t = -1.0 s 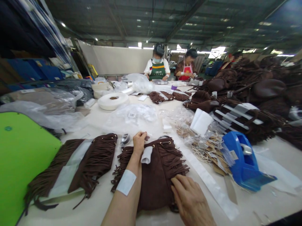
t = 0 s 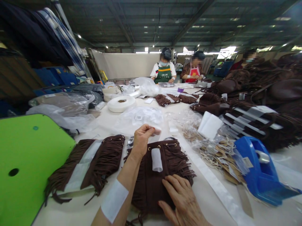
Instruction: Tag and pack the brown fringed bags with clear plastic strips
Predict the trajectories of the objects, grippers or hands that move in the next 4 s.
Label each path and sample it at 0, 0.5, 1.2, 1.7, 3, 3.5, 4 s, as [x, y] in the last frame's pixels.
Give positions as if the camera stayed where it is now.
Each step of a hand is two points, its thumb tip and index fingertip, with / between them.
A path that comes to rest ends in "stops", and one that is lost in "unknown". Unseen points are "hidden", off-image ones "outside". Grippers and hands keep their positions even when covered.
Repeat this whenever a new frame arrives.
brown fringed bag: [158, 176] [158, 176] [158, 176] [158, 176] [158, 176] [159, 168] [154, 165]
clear plastic strip: [154, 134] [156, 158] [157, 168] [158, 169] hidden [176, 178] [164, 169]
left hand: [155, 129]/[155, 132] [161, 175]/[166, 174] [159, 191]/[165, 186] [158, 196]/[166, 190] unknown
right hand: [161, 200]/[162, 182] [166, 195]/[162, 182] [169, 192]/[162, 192] [170, 202]/[163, 203] unknown

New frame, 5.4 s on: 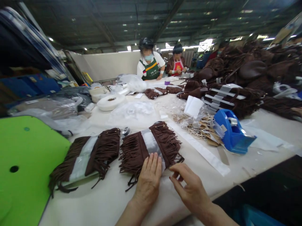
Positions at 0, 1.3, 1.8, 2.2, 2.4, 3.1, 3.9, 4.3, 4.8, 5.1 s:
clear plastic strip: [151, 143] [151, 150] [151, 150] [149, 143] [149, 143] [151, 145] [152, 147] [152, 148] stops
left hand: [154, 173]/[160, 159] [141, 174]/[142, 172] [113, 190]/[120, 194] [159, 168]/[161, 156] [156, 168]/[161, 157] [150, 172]/[162, 158] [162, 175]/[163, 164] [161, 176]/[163, 165] [156, 176]/[163, 166] [152, 175]/[150, 158]
right hand: [170, 174]/[167, 170] [160, 169]/[157, 169] [160, 170]/[158, 169] [162, 168]/[158, 171] [163, 169]/[158, 172] [165, 184]/[162, 188] unknown

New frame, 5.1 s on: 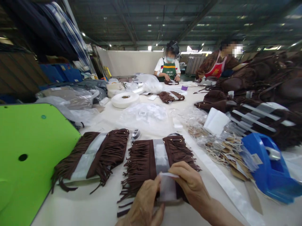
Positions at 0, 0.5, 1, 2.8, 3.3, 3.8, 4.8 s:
clear plastic strip: [164, 169] [162, 161] [162, 161] hidden hidden hidden [162, 162]
piece of clear tape: hidden hidden hidden outside outside [243, 182] [161, 159]
left hand: [161, 202]/[162, 180] [159, 187]/[165, 175] [159, 189]/[164, 172] unknown
right hand: [173, 174]/[167, 177] [166, 163]/[166, 170] [166, 165]/[166, 168] outside outside/[297, 204] [245, 209]/[242, 210] [162, 160]/[162, 154]

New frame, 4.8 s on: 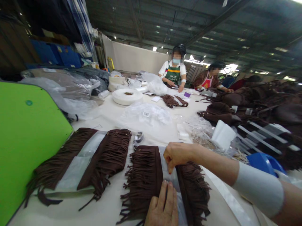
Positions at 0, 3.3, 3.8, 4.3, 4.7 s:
clear plastic strip: [170, 176] [179, 199] stops
brown paper hang tag: hidden [280, 162] outside outside outside
right hand: [170, 173]/[171, 166] [294, 165]/[278, 162] outside outside unknown

